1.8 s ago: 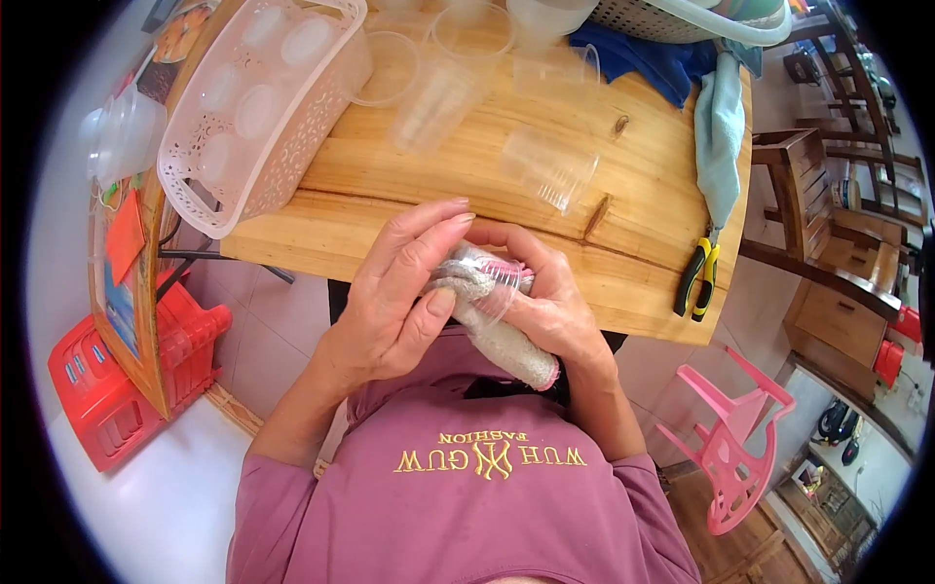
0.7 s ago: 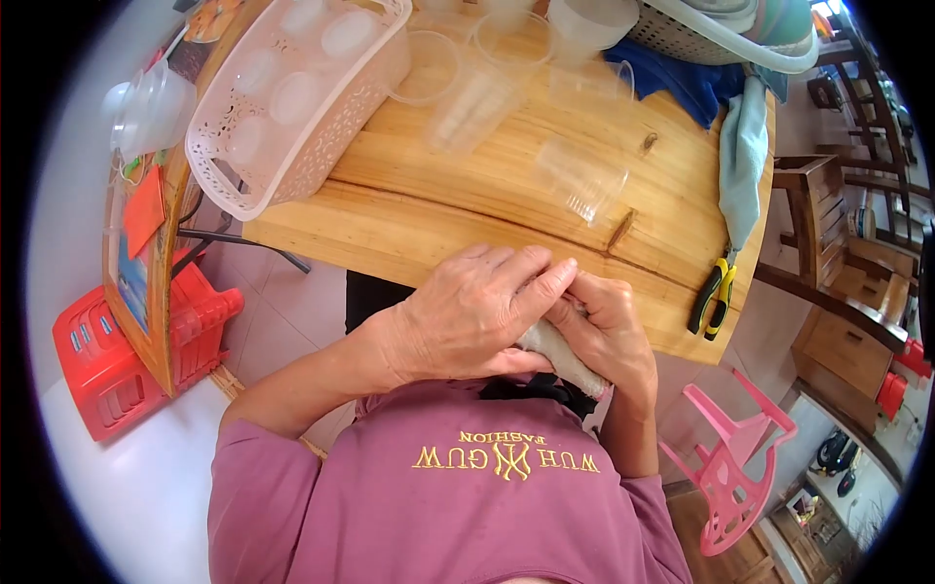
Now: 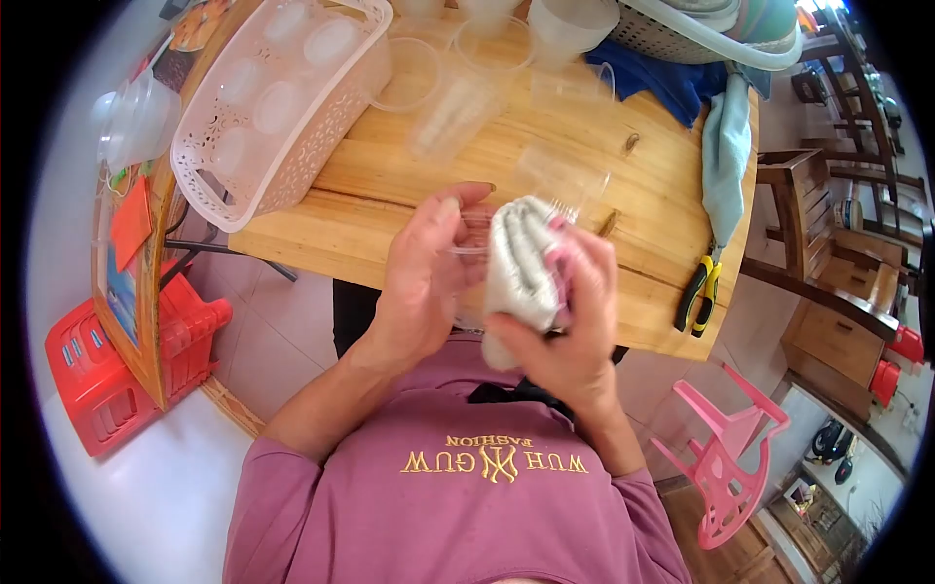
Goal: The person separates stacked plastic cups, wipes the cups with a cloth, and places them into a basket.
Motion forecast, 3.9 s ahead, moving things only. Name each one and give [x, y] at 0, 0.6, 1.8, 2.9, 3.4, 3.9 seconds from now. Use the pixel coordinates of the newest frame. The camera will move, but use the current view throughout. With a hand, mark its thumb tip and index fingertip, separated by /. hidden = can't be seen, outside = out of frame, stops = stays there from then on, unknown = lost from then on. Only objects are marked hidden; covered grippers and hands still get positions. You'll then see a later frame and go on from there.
white cloth with pink trim: [523, 274] [491, 310] [534, 301] [533, 317] [567, 322] [551, 330]
clear plastic cup: [467, 277] [482, 249] [471, 319] [474, 320] [474, 315] [456, 314]
left hand: [441, 201]/[480, 188] [453, 196]/[491, 191] [470, 231]/[511, 251] [479, 238]/[507, 255] [455, 229]/[521, 273] [453, 232]/[506, 263]
right hand: [499, 304]/[550, 230] [508, 323]/[507, 277] [538, 314]/[551, 254] [535, 329]/[541, 274] [569, 343]/[576, 274] [557, 340]/[552, 299]

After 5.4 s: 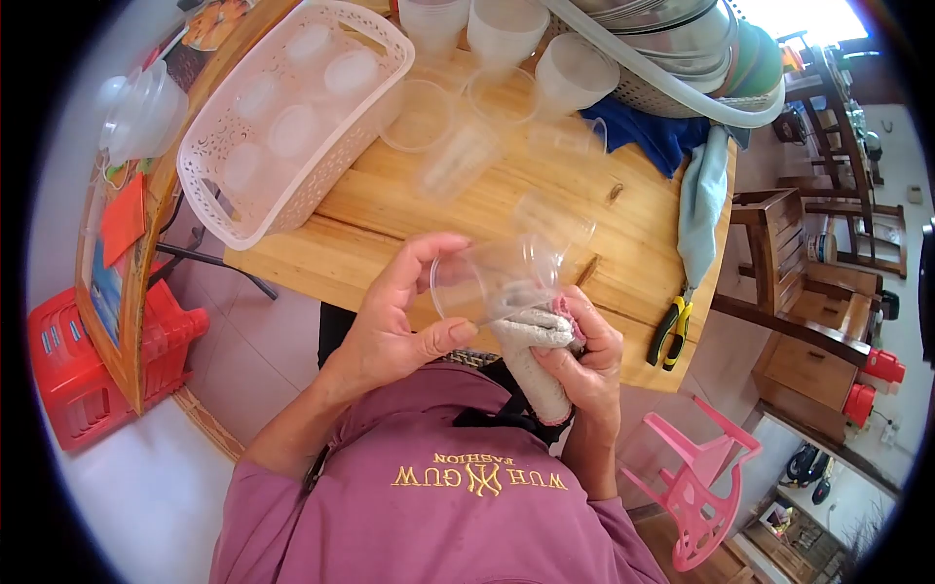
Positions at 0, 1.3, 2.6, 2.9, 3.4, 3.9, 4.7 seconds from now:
white cloth with pink trim: [533, 345] [597, 316] [605, 316] [585, 304] [567, 346] [555, 351] [558, 324]
clear plastic cup: [494, 280] [207, 156] hidden hidden hidden hidden hidden
clear plastic cup: [554, 226] [554, 226] [567, 242] [549, 276] [540, 321] [527, 327] [521, 318]
left hand: [467, 326]/[455, 230] [238, 177]/[191, 144] [555, 272]/[592, 214] [540, 301]/[561, 254] [533, 351]/[559, 290] [522, 361]/[536, 300] [529, 351]/[532, 293]
right hand: [536, 345]/[538, 306] [603, 312]/[619, 276] [611, 310]/[624, 274] [594, 305]/[613, 269] [576, 344]/[573, 311] [559, 341]/[557, 312] [568, 352]/[583, 302]

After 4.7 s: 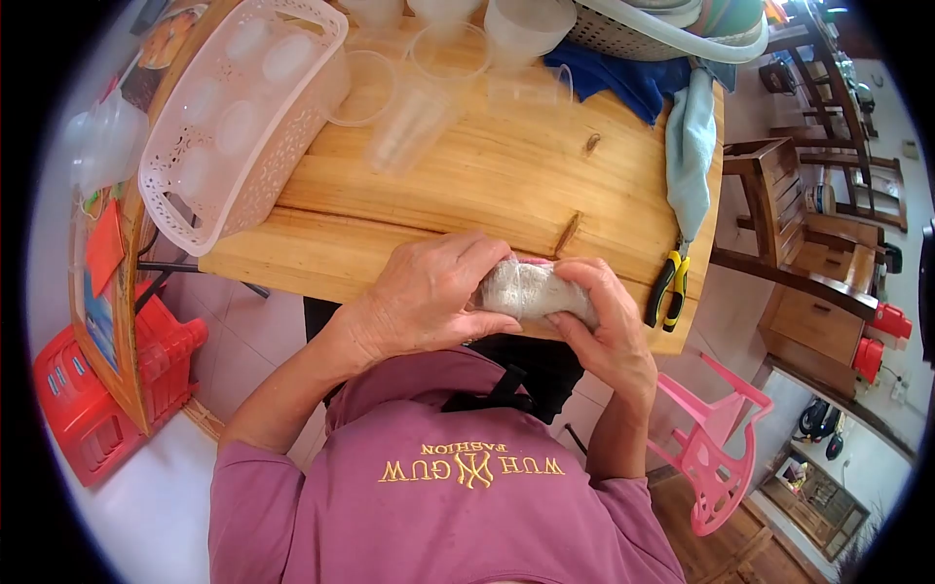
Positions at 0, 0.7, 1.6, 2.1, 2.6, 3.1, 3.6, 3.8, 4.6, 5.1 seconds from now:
white cloth with pink trim: [538, 291] [534, 297] [532, 280] [542, 308] [546, 308] [526, 308] [536, 306] [511, 316] [516, 323] [550, 308]
clear plastic cup: [497, 288] [505, 297] [472, 249] [482, 272] [457, 282] [453, 272] [464, 291] [459, 289] [458, 300] [458, 297]
left hand: [508, 323]/[503, 259] [519, 337]/[525, 263] [499, 238]/[518, 227] [469, 224]/[516, 236] [448, 206]/[516, 240] [456, 225]/[505, 243] [434, 209]/[519, 243] [427, 232]/[479, 224] [432, 236]/[489, 234] [448, 264]/[481, 244]
right hand: [553, 320]/[562, 265] [529, 315]/[539, 237] [532, 321]/[566, 249] [548, 341]/[576, 288] [555, 335]/[576, 280] [536, 341]/[552, 279] [546, 329]/[571, 278] [524, 344]/[543, 285] [531, 345]/[551, 289] [556, 331]/[578, 277]

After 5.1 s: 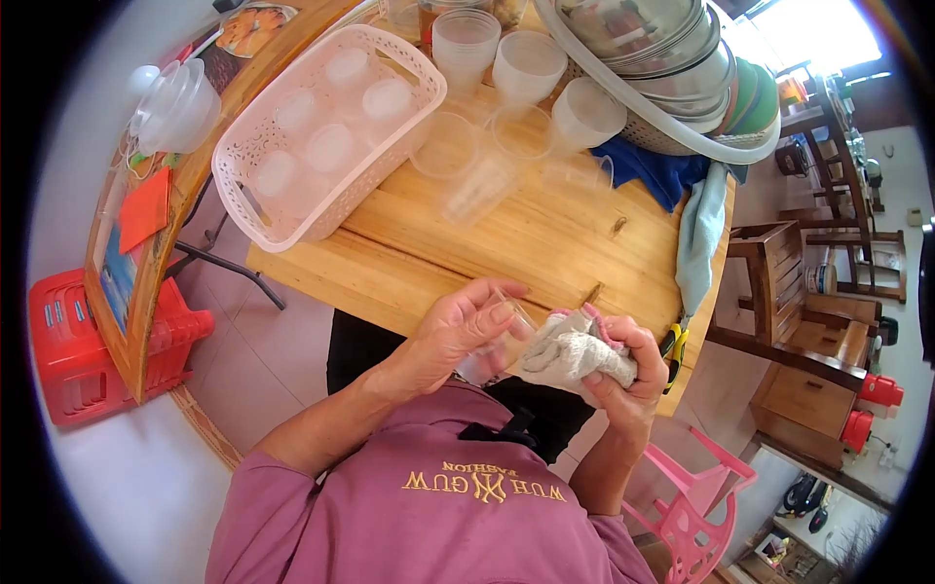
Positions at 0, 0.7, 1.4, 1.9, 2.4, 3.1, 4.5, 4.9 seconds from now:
white cloth with pink trim: [576, 355] [597, 322] [601, 315] [598, 314] [598, 314] [597, 315] [586, 294] [586, 294]
clear plastic cup: [492, 340] [496, 312] [333, 88] [351, 61] hidden hidden hidden hidden
clear plastic cup: [478, 190] [478, 190] [478, 190] [478, 190] [478, 190] [468, 197] [484, 285] [483, 284]
clear plastic cup: [486, 181] [486, 181] [486, 181] [486, 181] [486, 181] [478, 186] [483, 275] [482, 275]
left hand: [504, 309]/[524, 298] [497, 324]/[498, 262] [348, 102]/[322, 57] [381, 64]/[360, 21] [427, 169]/[424, 122] [460, 236]/[430, 193] [466, 321]/[446, 265] [463, 322]/[442, 264]
right hand: [578, 374]/[601, 333] [598, 339]/[617, 309] [604, 325]/[623, 305] [601, 326]/[622, 305] [601, 324]/[621, 304] [600, 325]/[620, 306] [748, 562]/[783, 564] [769, 545]/[818, 534]

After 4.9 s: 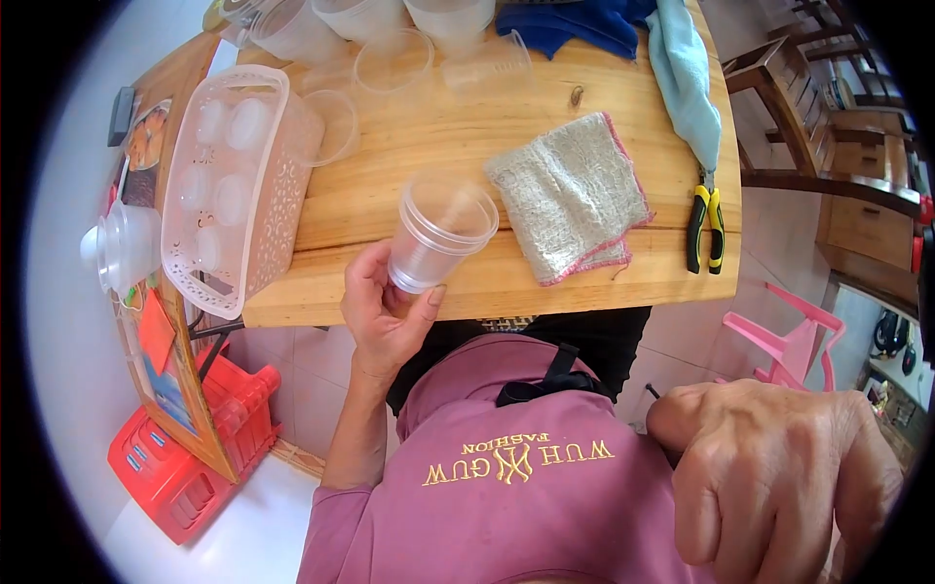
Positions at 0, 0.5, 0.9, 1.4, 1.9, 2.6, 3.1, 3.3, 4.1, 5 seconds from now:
white cloth with pink trim: [570, 199] [570, 199] [570, 199] [570, 199] [570, 199] [579, 203] [555, 208] [555, 209] [556, 188] [550, 240]
clear plastic cup: [435, 239] [437, 239] [440, 240] [402, 255] [394, 265] [445, 259] [426, 253] [423, 252] [421, 249] [439, 261]
clear plastic cup: [443, 226] [448, 227] [456, 227] [460, 189] [412, 127] stops
left hand: [437, 289]/[386, 240] [438, 289]/[384, 240] [440, 289]/[387, 238] [411, 296]/[360, 254] [402, 311]/[350, 269] [445, 311]/[401, 258] [427, 304]/[380, 252] [424, 306]/[376, 254] [421, 302]/[372, 249] [428, 301]/[400, 245]

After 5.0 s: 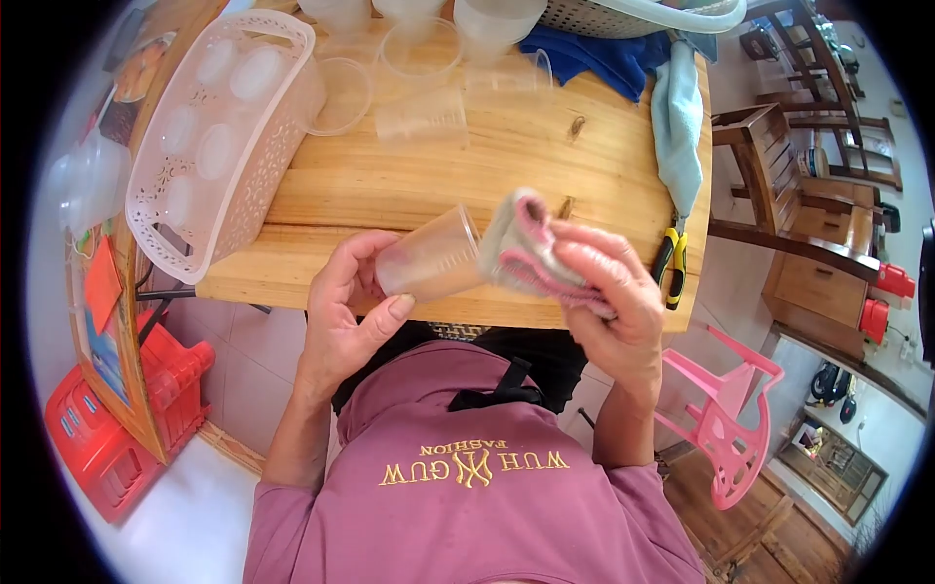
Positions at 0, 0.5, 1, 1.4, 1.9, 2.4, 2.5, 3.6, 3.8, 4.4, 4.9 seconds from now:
white cloth with pink trim: [533, 255] [504, 277] [487, 317] [504, 314] [516, 295] [490, 315] [495, 314] [474, 300] [473, 301] [514, 279] [459, 310]
clear plastic cup: [430, 258] [432, 287] [450, 313] [440, 297] [442, 281] [431, 295] [436, 296] [443, 292] [435, 294] [433, 291] [403, 263]
left hand: [412, 297]/[389, 235] [419, 296]/[430, 248] [420, 288]/[443, 261] [423, 269]/[439, 256] [416, 248]/[432, 250] [408, 256]/[426, 263] [413, 257]/[427, 264] [422, 258]/[426, 260] [415, 263]/[419, 259] [474, 332]/[451, 231] [330, 220]/[425, 209]
right hand: [576, 294]/[560, 250] [502, 327]/[516, 246] [510, 323]/[492, 297] [491, 304]/[505, 262] [530, 317]/[525, 255] [503, 317]/[493, 285] [494, 302]/[498, 286] [481, 307]/[478, 271] [480, 307]/[478, 270] [553, 287]/[540, 251] [495, 326]/[491, 275]

